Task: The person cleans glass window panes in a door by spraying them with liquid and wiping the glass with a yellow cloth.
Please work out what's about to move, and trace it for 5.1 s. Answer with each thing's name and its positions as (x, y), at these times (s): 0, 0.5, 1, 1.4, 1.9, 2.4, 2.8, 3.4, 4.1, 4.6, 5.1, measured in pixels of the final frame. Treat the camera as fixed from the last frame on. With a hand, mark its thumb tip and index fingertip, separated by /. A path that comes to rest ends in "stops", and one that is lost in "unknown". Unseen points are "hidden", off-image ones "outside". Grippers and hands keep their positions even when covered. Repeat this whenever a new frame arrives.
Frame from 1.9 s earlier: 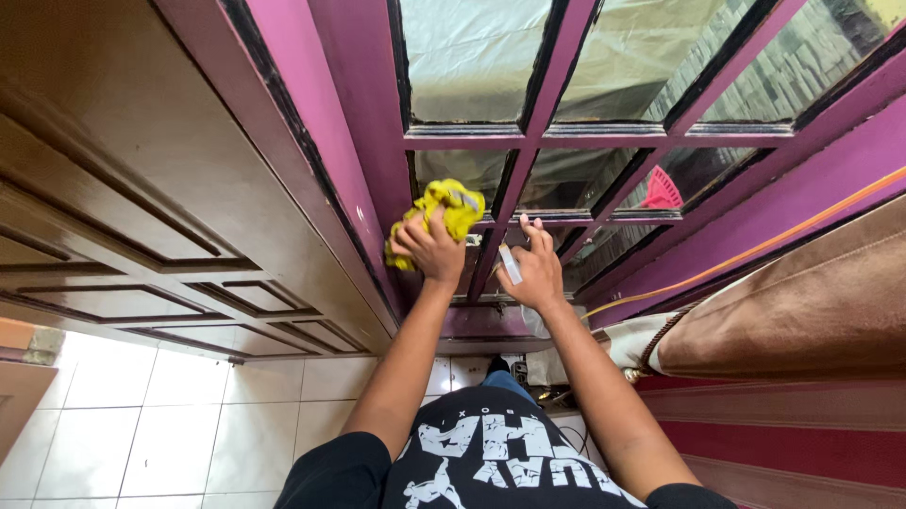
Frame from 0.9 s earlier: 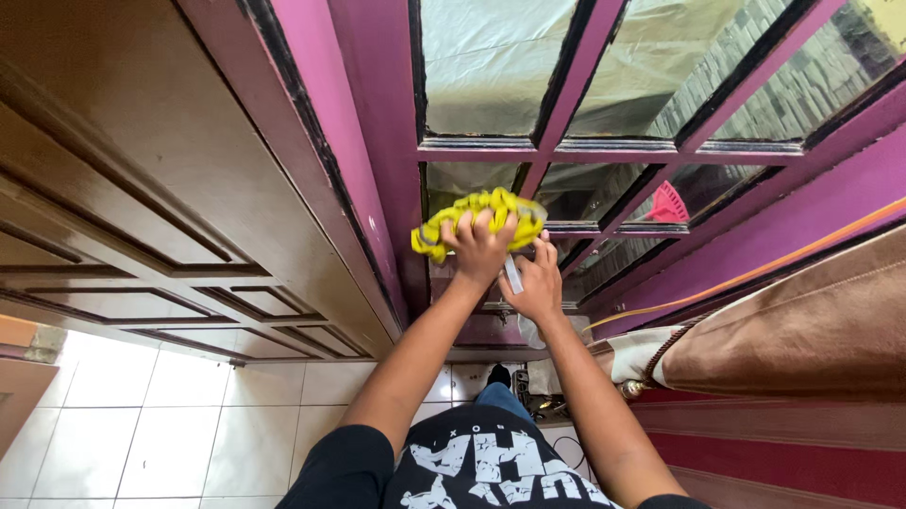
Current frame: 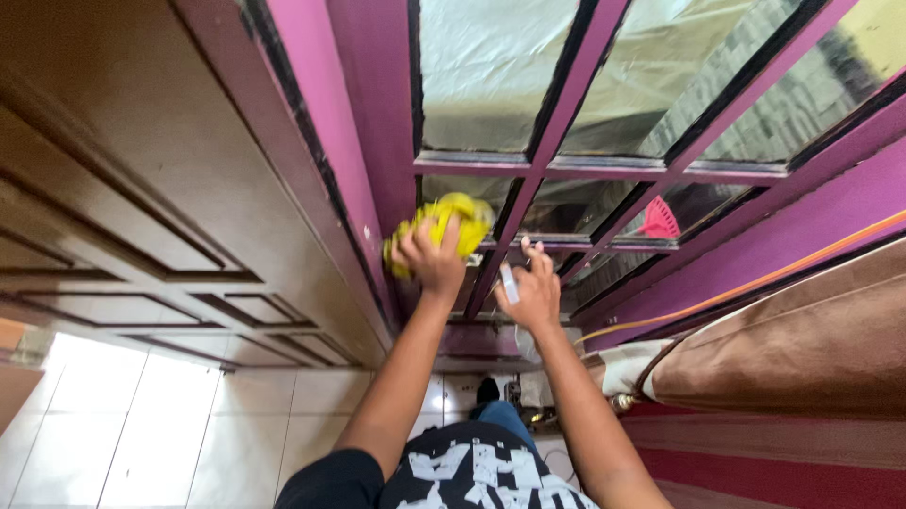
yellow cloth: (439, 230) (460, 256) (491, 303) (528, 293) (578, 209) (597, 199) (575, 226) (565, 246) (559, 216) (573, 231) (540, 236)
clear spray bottle: (520, 311) (527, 300) (565, 285) (600, 291) (643, 292) (654, 293) (659, 293) (674, 288) (662, 295) (678, 309) (682, 284)
left hand: (451, 231)/(453, 220) (480, 261)/(480, 236) (494, 320)/(485, 293) (531, 307)/(524, 281) (603, 216)/(611, 205) (628, 198)/(641, 188) (602, 231)/(616, 221) (596, 253)/(611, 242) (577, 221)/(591, 212) (608, 237)/(623, 228) (563, 233)/(572, 224)
right hand: (500, 285)/(509, 272) (518, 272)/(521, 263) (563, 250)/(561, 247) (605, 251)/(592, 253) (643, 259)/(631, 256) (661, 254)/(642, 255) (668, 260)/(647, 260) (697, 260)/(674, 254) (684, 264)/(663, 259) (705, 280)/(683, 274) (703, 247)/(684, 244)

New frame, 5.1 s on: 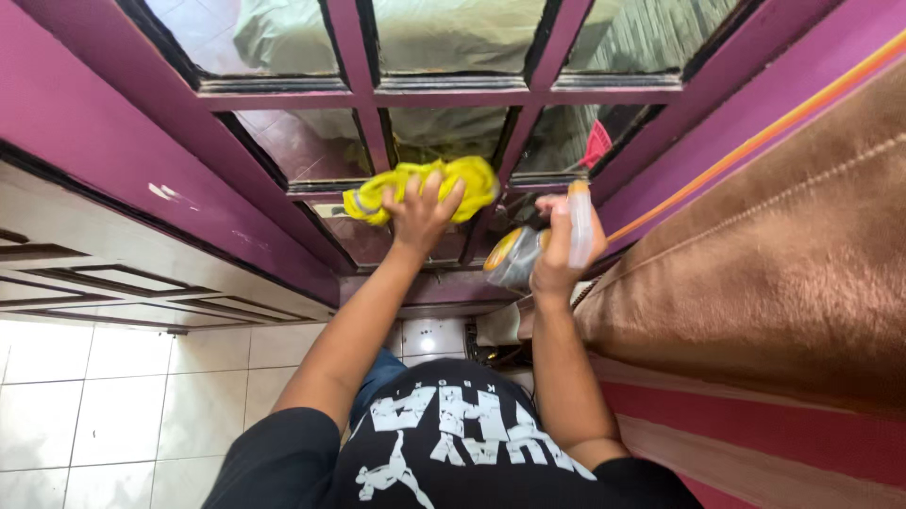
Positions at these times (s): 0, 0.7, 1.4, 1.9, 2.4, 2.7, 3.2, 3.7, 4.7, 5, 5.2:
yellow cloth: (422, 191) (421, 196) (480, 210) (487, 215) (563, 148) (537, 184) (563, 159) (572, 153) (543, 172) (542, 158) (533, 186)
clear spray bottle: (542, 246) (625, 246) stops
left hand: (450, 186)/(457, 176) (438, 190)/(444, 173) (501, 217)/(501, 195) (501, 222)/(509, 196) (587, 149)/(605, 131) (561, 192)/(583, 175) (597, 168)/(610, 154) (611, 161)/(618, 153) (577, 182)/(593, 169) (580, 175)/(595, 172) (568, 197)/(585, 187)
right hand: (564, 202)/(549, 200) (626, 210)/(616, 203) (624, 209)/(611, 200) (614, 209)/(611, 206) (602, 224)/(612, 211) (603, 222)/(614, 209) (605, 219)/(618, 206) (604, 220)/(619, 213) (610, 224)/(621, 216) (611, 224)/(625, 228) (607, 227)/(624, 232)

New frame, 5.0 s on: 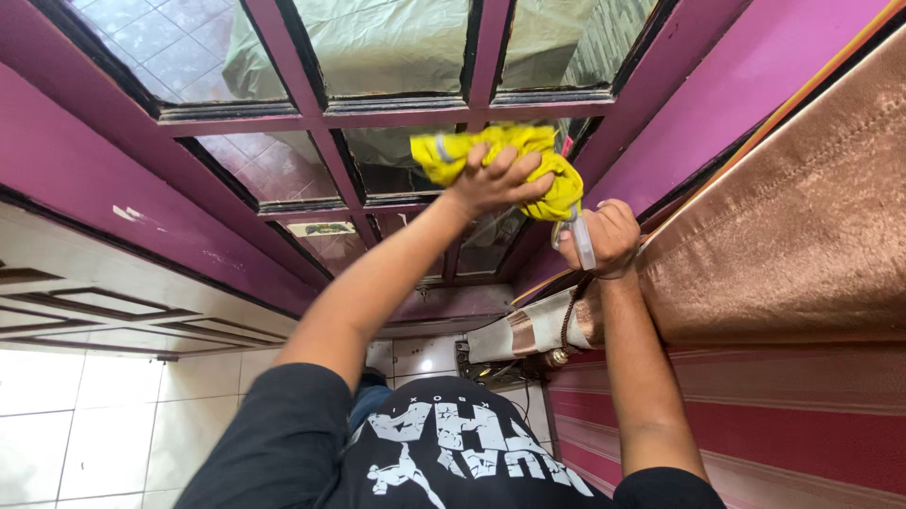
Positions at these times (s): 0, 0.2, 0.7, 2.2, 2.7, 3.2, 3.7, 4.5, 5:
yellow cloth: (498, 167) (497, 195) (530, 181) (386, 351) (342, 326) (259, 295) (259, 294) (181, 47) outside
clear spray bottle: (576, 240) (576, 243) (575, 245) (432, 298) (378, 311) (305, 287) (238, 204) (304, 184) (295, 182)
left hand: (537, 181)/(549, 176) (532, 203)/(545, 193) (563, 194)/(579, 180) (367, 330)/(374, 316) (333, 312)/(334, 284) (275, 280)/(253, 247) (227, 281)/(241, 246) (261, 57)/(181, 26) (227, 18)/outside
right hand: (565, 226)/(581, 229) (562, 229)/(580, 233) (563, 229)/(579, 226) (424, 263)/(418, 258) (347, 294)/(350, 292) (283, 253)/(292, 249) (220, 161)/(231, 173) (290, 140)/(303, 136) (275, 150)/(291, 142)

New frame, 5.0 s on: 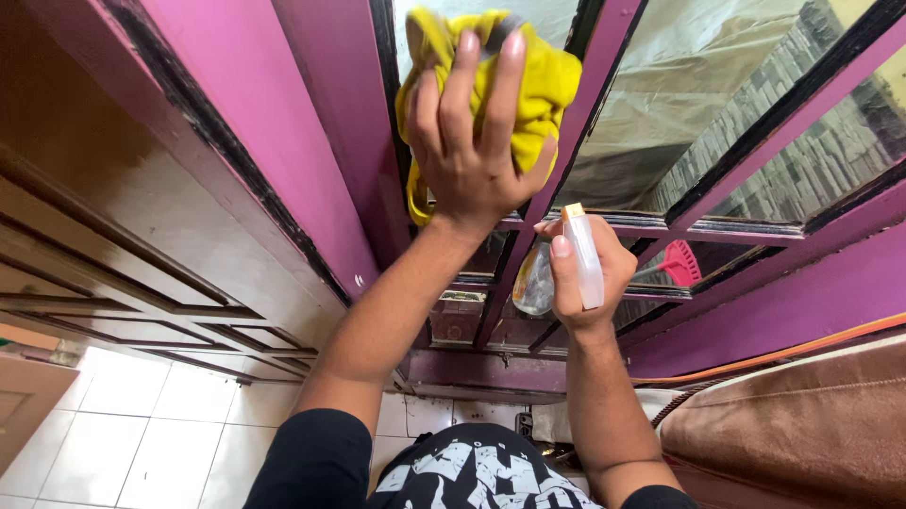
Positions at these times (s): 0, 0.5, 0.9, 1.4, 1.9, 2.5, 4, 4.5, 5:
yellow cloth: (486, 102) (478, 91) (478, 164) (472, 190) (480, 144) (488, 122) (466, 212) (466, 216) (466, 225)
clear spray bottle: (558, 269) (562, 264) (571, 267) (552, 300) (558, 298) (560, 303) stops
left hand: (548, 131)/(503, 65) (542, 114)/(472, 64) (528, 167)/(478, 122) (519, 192)/(470, 155) (534, 158)/(496, 106) (541, 138)/(496, 82) (502, 222)/(455, 188) (502, 231)/(458, 193) (503, 235)/(468, 198)
right hand: (556, 241)/(551, 231) (562, 232)/(560, 221) (565, 220)/(569, 204) (519, 261)/(529, 242) (530, 256)/(534, 230) (517, 266)/(525, 244) (517, 272)/(523, 251) stops

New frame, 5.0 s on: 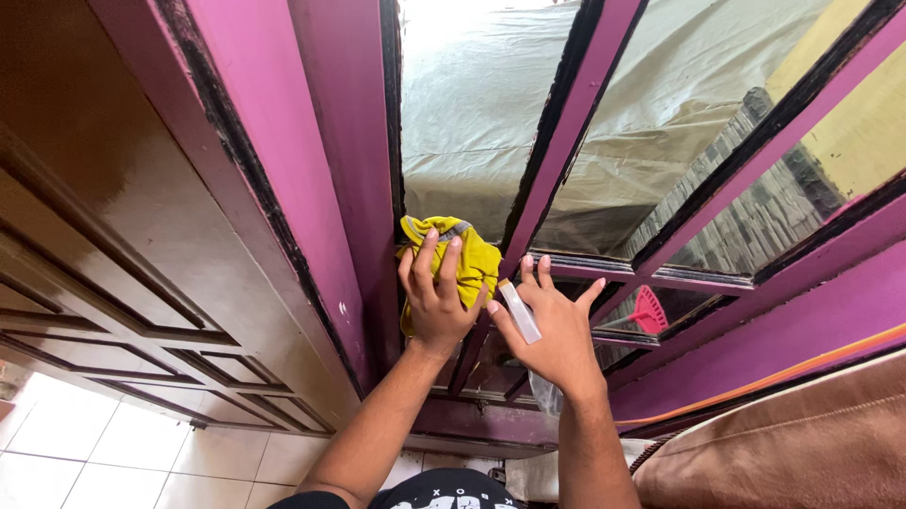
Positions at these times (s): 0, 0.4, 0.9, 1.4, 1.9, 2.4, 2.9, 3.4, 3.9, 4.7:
yellow cloth: (450, 266) (456, 214) (459, 240) (461, 232) (466, 244) (468, 242) (469, 239) (465, 203) (470, 181) (458, 249)
left hand: (484, 277)/(454, 241) (495, 224)/(468, 183) (501, 244)/(472, 209) (502, 231)/(477, 196) (512, 249)/(477, 212) (513, 248)/(482, 211) (510, 252)/(477, 214) (509, 222)/(474, 182) (515, 207)/(484, 163) (502, 250)/(493, 218)

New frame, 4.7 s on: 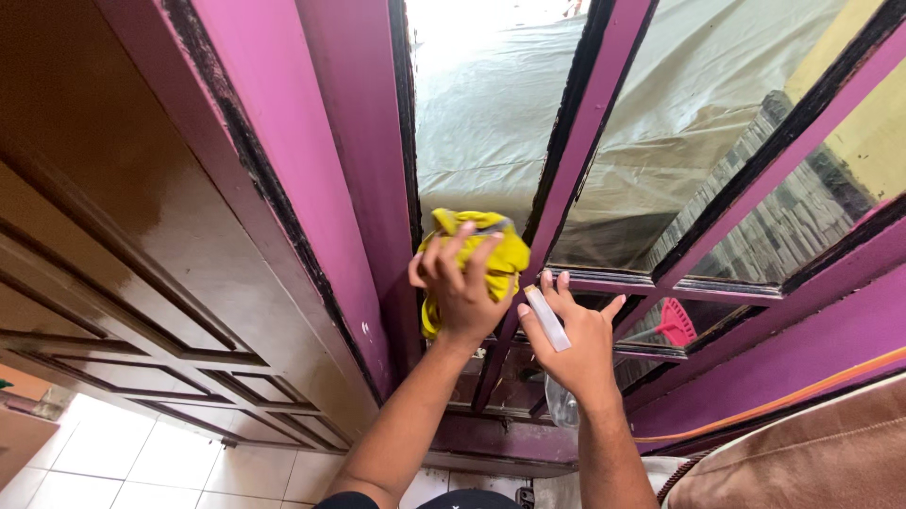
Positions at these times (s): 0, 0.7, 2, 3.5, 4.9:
yellow cloth: (471, 260) (467, 247) (460, 257) (450, 301) (466, 261)
left hand: (516, 260)/(506, 229) (496, 236)/(509, 231) (488, 251)/(505, 238) (472, 296)/(487, 283) (509, 269)/(487, 245)

